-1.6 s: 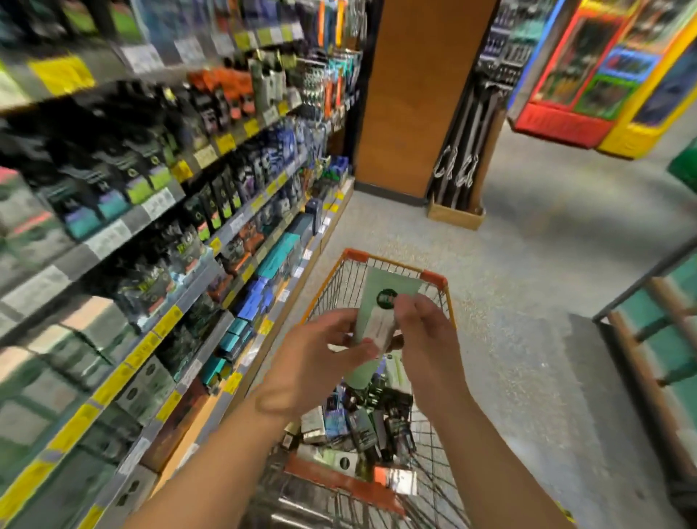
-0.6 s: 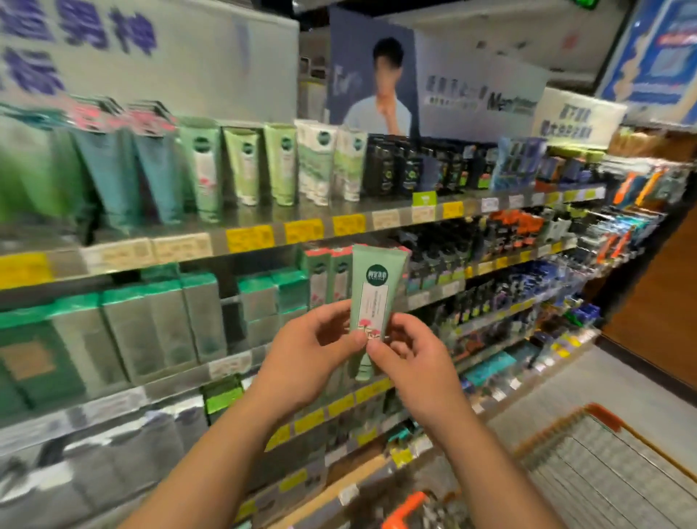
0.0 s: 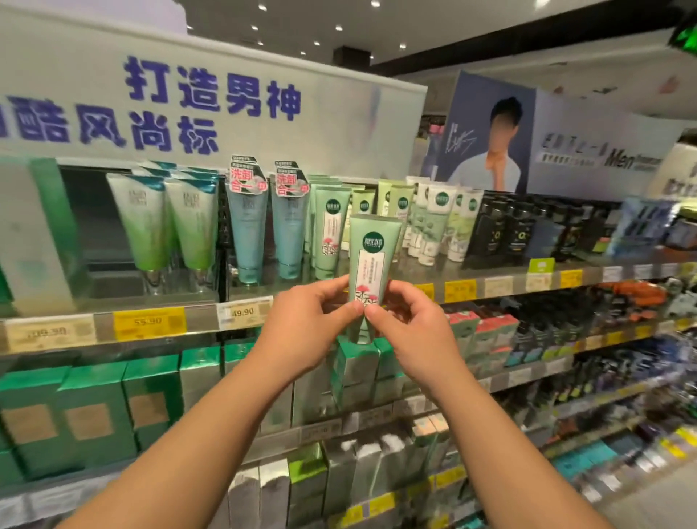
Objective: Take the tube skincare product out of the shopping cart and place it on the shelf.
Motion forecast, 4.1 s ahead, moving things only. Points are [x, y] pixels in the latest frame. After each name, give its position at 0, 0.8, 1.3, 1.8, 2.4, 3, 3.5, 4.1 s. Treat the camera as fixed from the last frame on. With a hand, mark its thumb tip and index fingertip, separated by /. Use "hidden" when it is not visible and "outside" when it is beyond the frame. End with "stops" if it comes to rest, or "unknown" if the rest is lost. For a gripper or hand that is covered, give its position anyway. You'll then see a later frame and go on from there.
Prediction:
green tube with pink flower label: [369, 275] [331, 229] [333, 237] [335, 236] [335, 236] hidden hidden hidden
left hand: [365, 306]/[371, 276] [326, 250]/[317, 227] [335, 256]/[317, 237] [340, 270]/[335, 253] [591, 502]/[592, 500] outside outside outside
right hand: [365, 305]/[370, 288] [329, 253]/[331, 241] [332, 263]/[340, 240] [382, 285]/[382, 270] outside/[644, 518] outside outside outside

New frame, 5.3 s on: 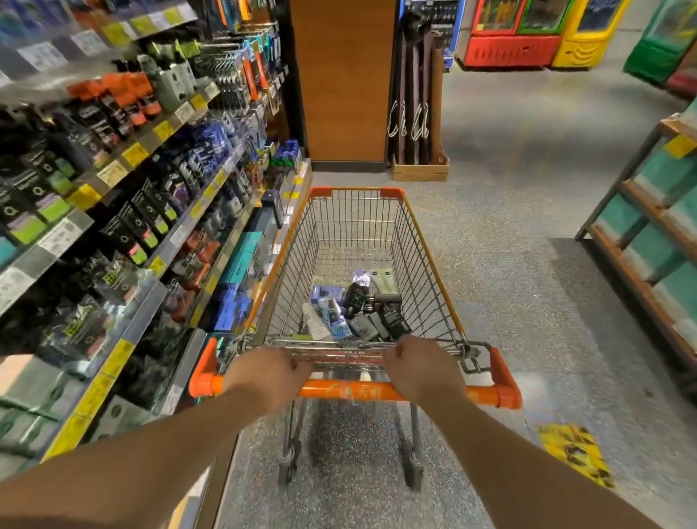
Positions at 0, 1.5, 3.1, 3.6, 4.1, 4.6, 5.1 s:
light green tube with white label: [378, 282] [378, 282] [378, 282] [379, 273] [382, 263] [370, 202] [334, 135]
wire shopping cart with orange trim: [354, 286] [349, 270] [358, 288] stops
left hand: [306, 358]/[281, 385] [320, 333]/[303, 352] [349, 270]/[350, 276] unknown
right hand: [393, 342]/[400, 365] [391, 312]/[392, 314] [381, 271]/[383, 270] [374, 281]/[384, 278] [378, 266]/[382, 270] [368, 206]/[367, 206] [340, 147]/[346, 124]

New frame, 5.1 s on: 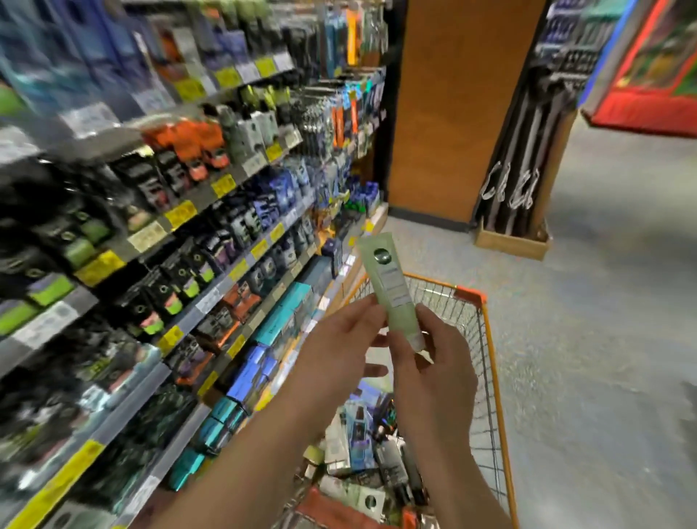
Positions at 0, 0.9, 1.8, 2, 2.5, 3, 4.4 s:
light green tube with white label: [393, 290] outside hidden hidden hidden hidden hidden
left hand: [376, 307]/[395, 295] outside unknown
right hand: [392, 332]/[409, 307] outside unknown

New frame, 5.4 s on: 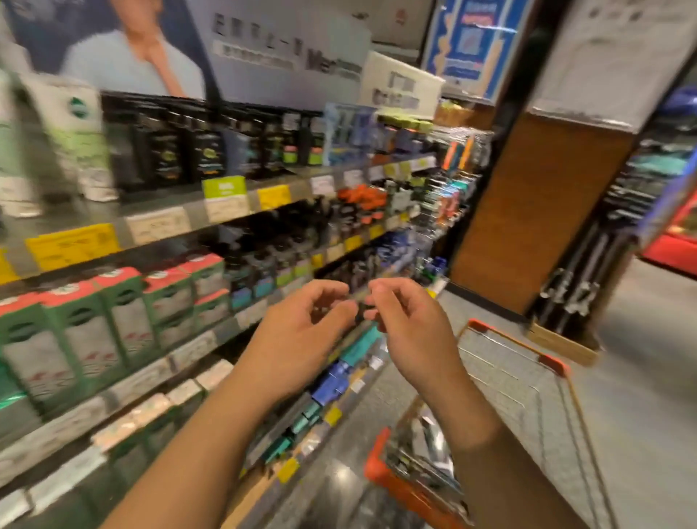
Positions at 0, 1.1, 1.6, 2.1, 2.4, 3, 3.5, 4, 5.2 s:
light green tube with white label: hidden [511, 451] [511, 451] [511, 451] [511, 451] [510, 447] [500, 444] [503, 434] [515, 295]
left hand: [356, 303]/[353, 293] [504, 362]/[506, 360] [502, 376]/[504, 377] [481, 407]/[481, 412] [469, 423]/[471, 431] [461, 435]/[465, 440] [458, 439]/[456, 445] [464, 430]/[470, 432] [517, 307]/[529, 301]
right hand: [376, 283]/[365, 289] [569, 392]/[557, 390] [551, 415]/[543, 416] [506, 436]/[505, 436] [499, 445]/[501, 446] [505, 462]/[516, 459] [499, 458]/[508, 457] [499, 440]/[505, 451] [542, 306]/[539, 289]

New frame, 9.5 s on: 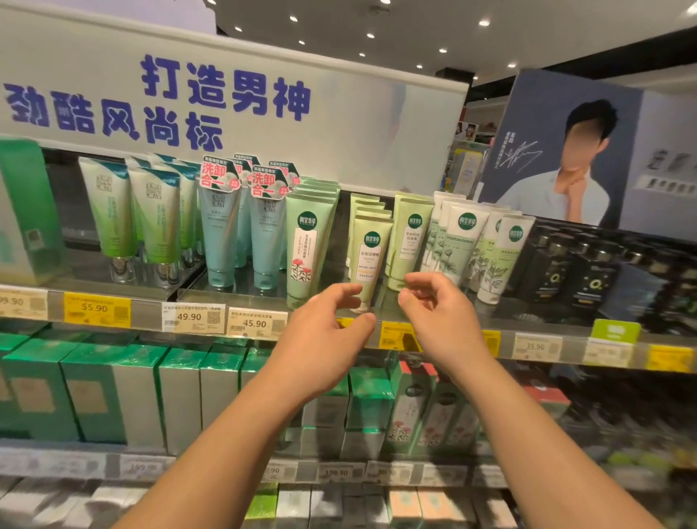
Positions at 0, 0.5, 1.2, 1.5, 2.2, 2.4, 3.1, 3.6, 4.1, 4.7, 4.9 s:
left hand: [378, 311]/[368, 280] [426, 398]/[423, 375] outside unknown
right hand: [402, 290]/[403, 276] [460, 384]/[458, 372] unknown

